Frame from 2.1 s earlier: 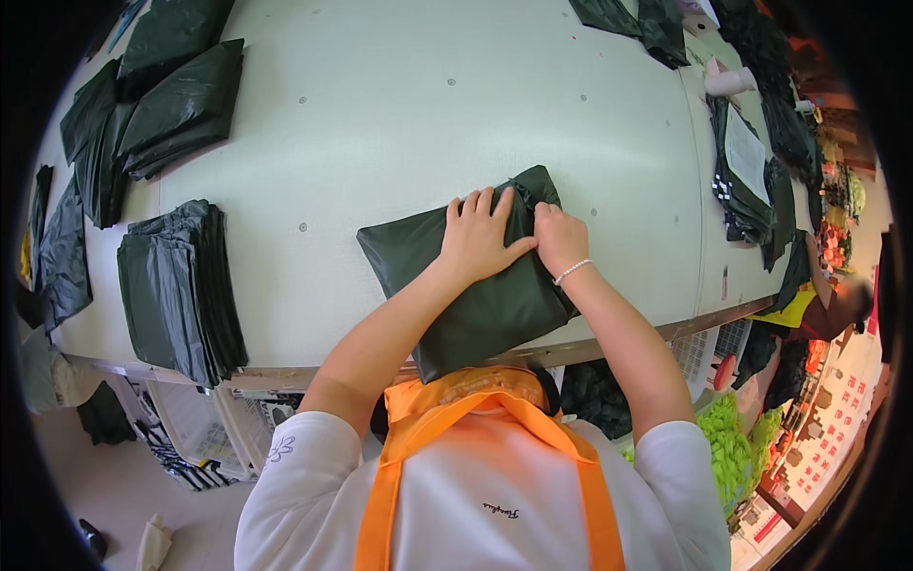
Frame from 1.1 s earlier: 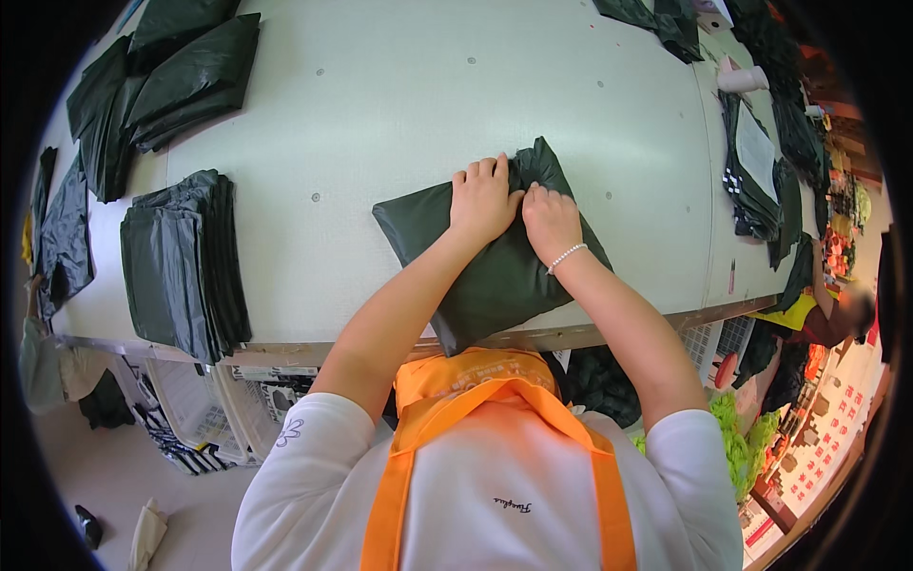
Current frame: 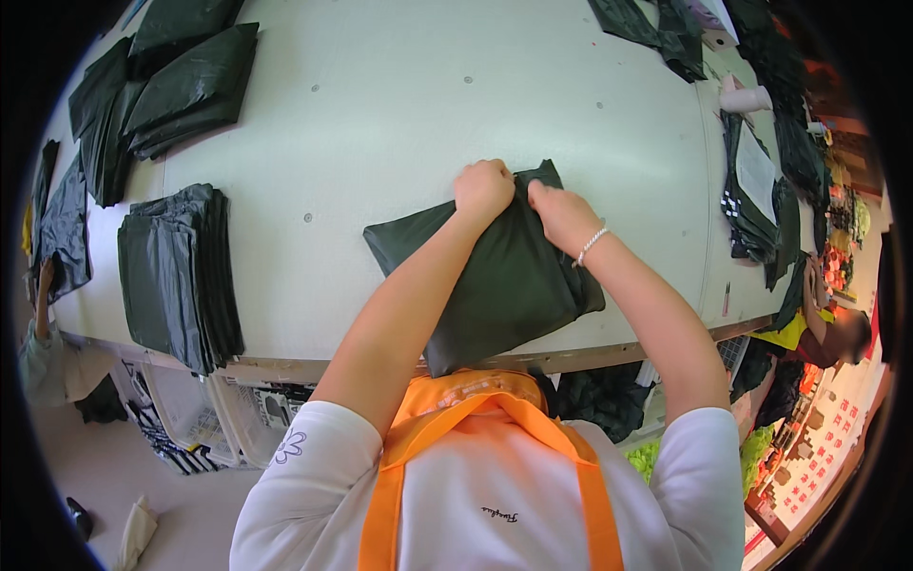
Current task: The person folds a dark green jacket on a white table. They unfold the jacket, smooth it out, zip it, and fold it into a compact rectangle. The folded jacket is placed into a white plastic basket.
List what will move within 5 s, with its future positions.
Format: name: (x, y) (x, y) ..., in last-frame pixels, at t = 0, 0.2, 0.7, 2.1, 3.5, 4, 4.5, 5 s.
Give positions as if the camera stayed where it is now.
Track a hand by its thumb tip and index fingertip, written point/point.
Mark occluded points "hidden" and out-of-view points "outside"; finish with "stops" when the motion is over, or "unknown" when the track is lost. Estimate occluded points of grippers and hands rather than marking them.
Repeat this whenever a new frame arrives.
dark green packed jacket pouch: (492, 271) (486, 268) (541, 271) (270, 482) hidden hidden hidden hidden
dark green hooded jacket: hidden hidden hidden hidden (587, 319) (641, 396) (572, 439) (611, 435)
left hand: (506, 175)/(503, 176) (501, 175)/(497, 178) (611, 211)/(602, 210) (291, 522)/(291, 526) (622, 348)/(634, 332) (603, 378)/(622, 364) (507, 433)/(493, 415) (514, 429)/(509, 410)
right hand: (546, 207)/(540, 200) (573, 274)/(568, 265) (606, 307)/(596, 302) (296, 463)/(277, 434) (588, 347)/(591, 362) (623, 425)/(628, 409) (592, 530)/(588, 522) (702, 462)/(712, 443)

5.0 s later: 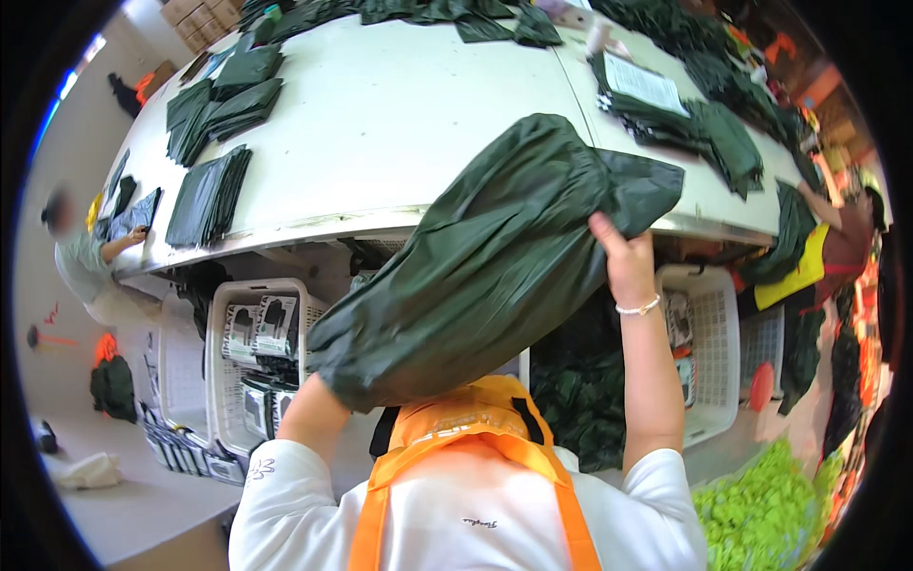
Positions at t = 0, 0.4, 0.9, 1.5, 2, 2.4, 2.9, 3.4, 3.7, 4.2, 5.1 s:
dark green hooded jacket: (485, 264) (451, 323) (589, 389) (585, 325) (615, 270) (572, 233) (497, 204) (479, 245) (396, 263) (329, 201) (442, 170)
left hand: (412, 318)/(412, 306) (371, 317)/(369, 309) (590, 376)/(595, 312) (476, 261)/(460, 257) (532, 311)/(540, 276) (561, 272)/(582, 263) (484, 211)/(490, 194) (324, 181)/(310, 152) (213, 181)/(225, 177) (173, 177)/(183, 182) (353, 112)/(345, 121)
right hand: (594, 217)/(600, 197) (524, 364)/(460, 372) (651, 387)/(577, 351) (713, 335)/(720, 325) (793, 339)/(804, 289) (657, 255)/(612, 260) (416, 363)/(389, 328) (666, 282)/(672, 283) (675, 257)/(684, 189) (677, 128)/(679, 144) (526, 108)/(536, 112)

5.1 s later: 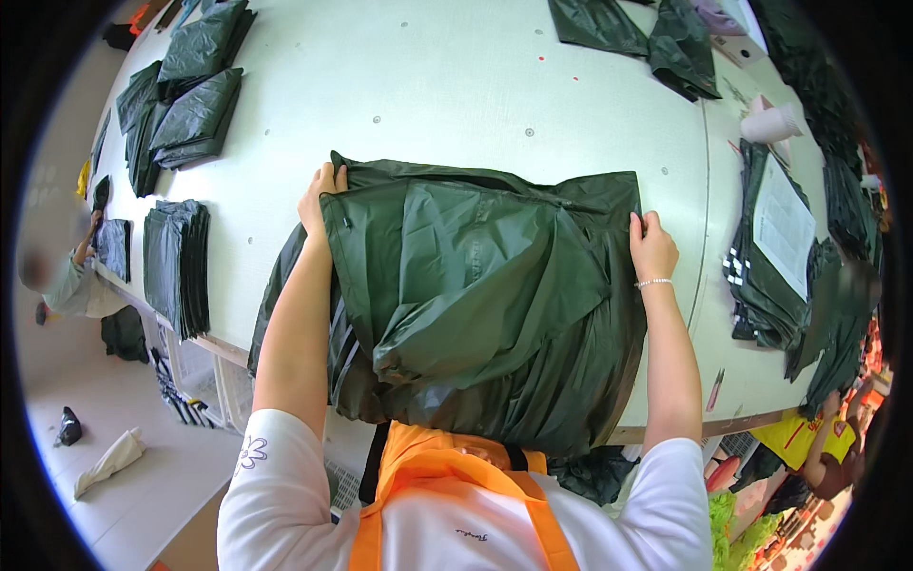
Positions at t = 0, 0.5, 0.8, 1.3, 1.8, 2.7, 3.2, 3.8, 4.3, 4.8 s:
dark green hooded jacket: (478, 300) (458, 298) (446, 294) (415, 313) (430, 307) (447, 317) (443, 309) (443, 309) (442, 308) (455, 307)
left hand: (343, 166)/(332, 178) (289, 215)/(286, 202) (415, 385)/(423, 376) (448, 384)/(446, 370) (418, 374)/(433, 353) (330, 255)/(308, 246) (450, 370)/(443, 355) (438, 372)/(440, 370) (353, 250)/(346, 239) (334, 234)/(335, 231)
right hand: (633, 216)/(644, 226) (572, 330)/(571, 336) (529, 325)/(535, 315) (514, 355)/(540, 308) (441, 352)/(436, 348) (601, 311)/(609, 314) (615, 254)/(631, 273) (636, 240)/(647, 248) (430, 381)/(429, 337) (583, 302)/(596, 287)

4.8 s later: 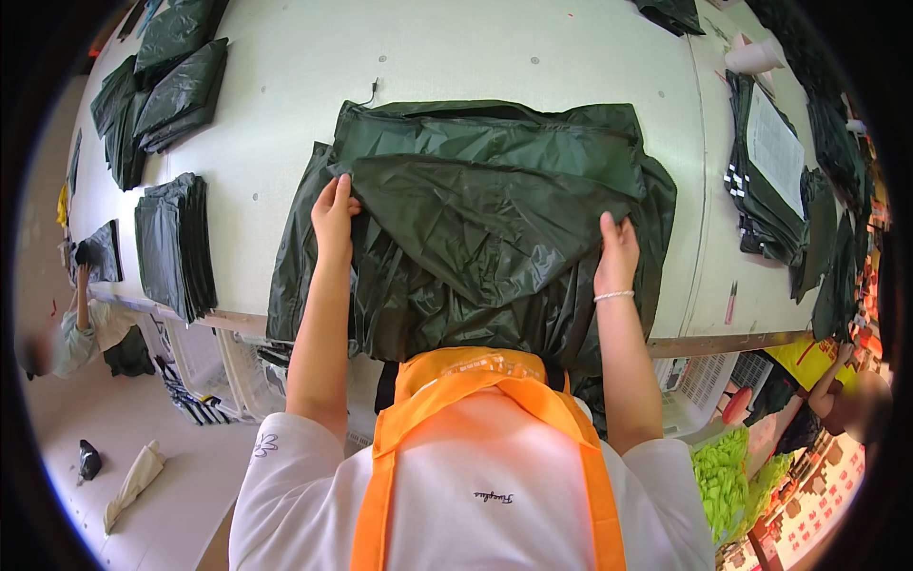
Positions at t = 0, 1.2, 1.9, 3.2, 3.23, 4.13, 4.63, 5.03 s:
left hand: (348, 177)/(346, 176) (495, 224)/(485, 188) (483, 226)/(486, 205) (477, 188)/(490, 166) (477, 188)/(489, 166) (483, 146)/(481, 133) (476, 150)/(493, 116) (530, 157)/(527, 116)
right hand: (604, 215)/(611, 204) (494, 211)/(512, 203) (493, 199)/(509, 198) (511, 132)/(511, 126) (510, 133)/(511, 126) (503, 161)/(502, 145) (506, 117)/(523, 115) (540, 129)/(539, 115)

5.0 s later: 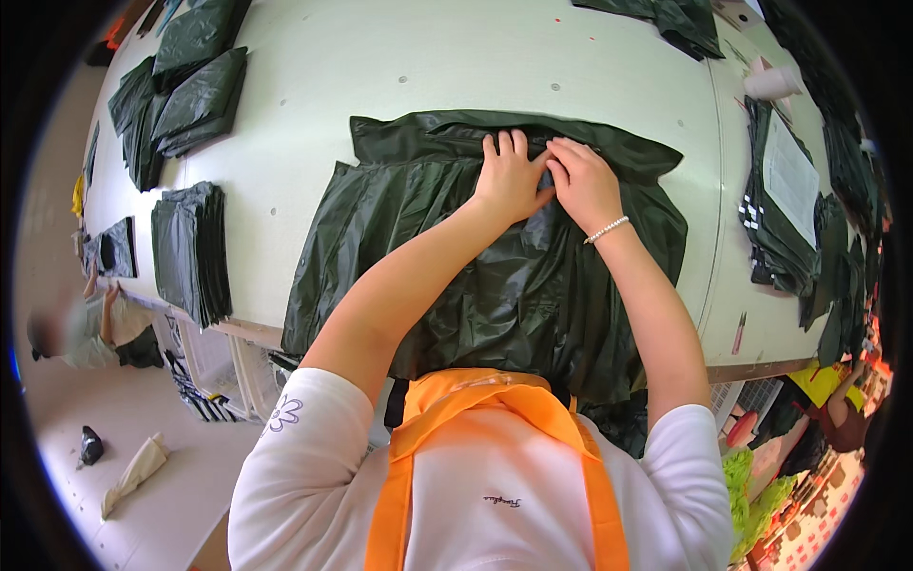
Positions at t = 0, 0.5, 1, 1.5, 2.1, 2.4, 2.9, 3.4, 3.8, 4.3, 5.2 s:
dark green hooded jacket: (496, 254) (493, 251) (492, 254) (491, 247) (508, 243) (506, 237) (504, 263) (512, 259) (513, 258) (517, 261) (508, 254)
pink thread snips: (739, 333) (739, 333) (739, 333) (739, 333) (740, 316) (611, 219) (322, 249) (300, 264) (298, 268) (266, 276) (687, 126)
left hand: (547, 186)/(546, 145) (576, 152)/(564, 141) (566, 136)/(558, 136) (398, 152)/(380, 138) (386, 182)/(370, 187) (390, 193)/(377, 185) (379, 213)/(381, 202) (379, 215)/(375, 204) (378, 217)/(375, 205) (361, 206)/(346, 210) (342, 195)/(295, 192)
right hand: (558, 160)/(558, 145) (589, 150)/(590, 145) (602, 146)/(604, 143) (661, 179)/(666, 169) (733, 308)/(739, 307) (619, 211)/(616, 194) (380, 221)/(386, 197) (376, 215)/(384, 198) (377, 218)/(382, 198) (353, 215)/(363, 193) (677, 128)/(686, 123)

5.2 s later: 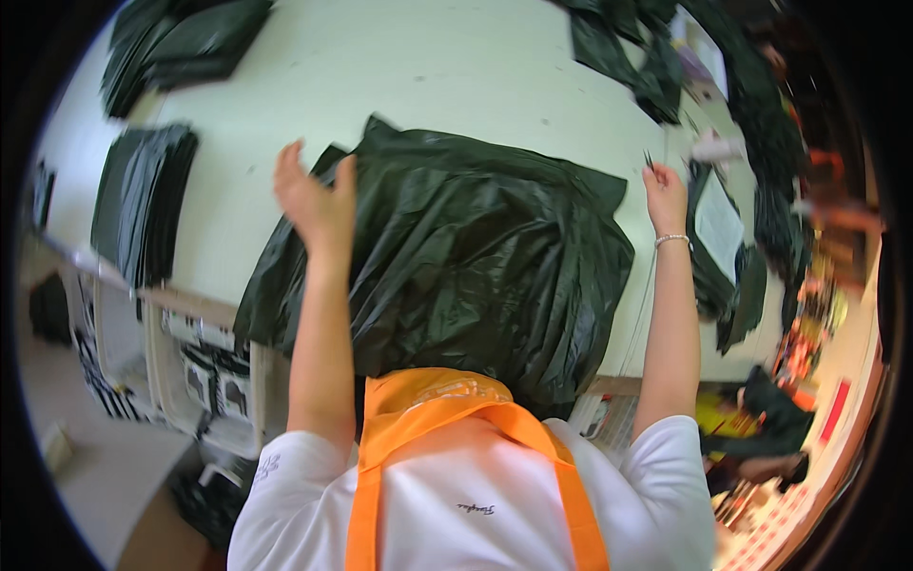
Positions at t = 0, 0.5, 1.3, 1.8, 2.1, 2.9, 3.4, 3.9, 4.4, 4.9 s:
dark green hooded jacket: (456, 264) (456, 264) (489, 265) (506, 264) (521, 264) (554, 263) (572, 259) (525, 266) (501, 477) (500, 531)
pink thread snips: (652, 167) (644, 275) (653, 213) (656, 216) (661, 223) (661, 220) (656, 263) (665, 326) stops
left hand: (350, 161)/(307, 144) (551, 239)/(557, 211) (615, 203)/(601, 200) (618, 202)/(610, 203) (623, 198)/(618, 202) (626, 203)/(622, 205) (616, 184)/(613, 159) (569, 245)/(548, 238) (577, 547)/(579, 530) (462, 568)/(482, 556)
right hand: (637, 170)/(643, 168) (629, 267)/(632, 267) (625, 210)/(623, 209) (631, 209)/(633, 206) (637, 221)/(637, 217) (640, 220)/(643, 215) (645, 265)/(649, 263) (560, 287)/(557, 287) (512, 337)/(513, 322) (618, 522)/(621, 516)

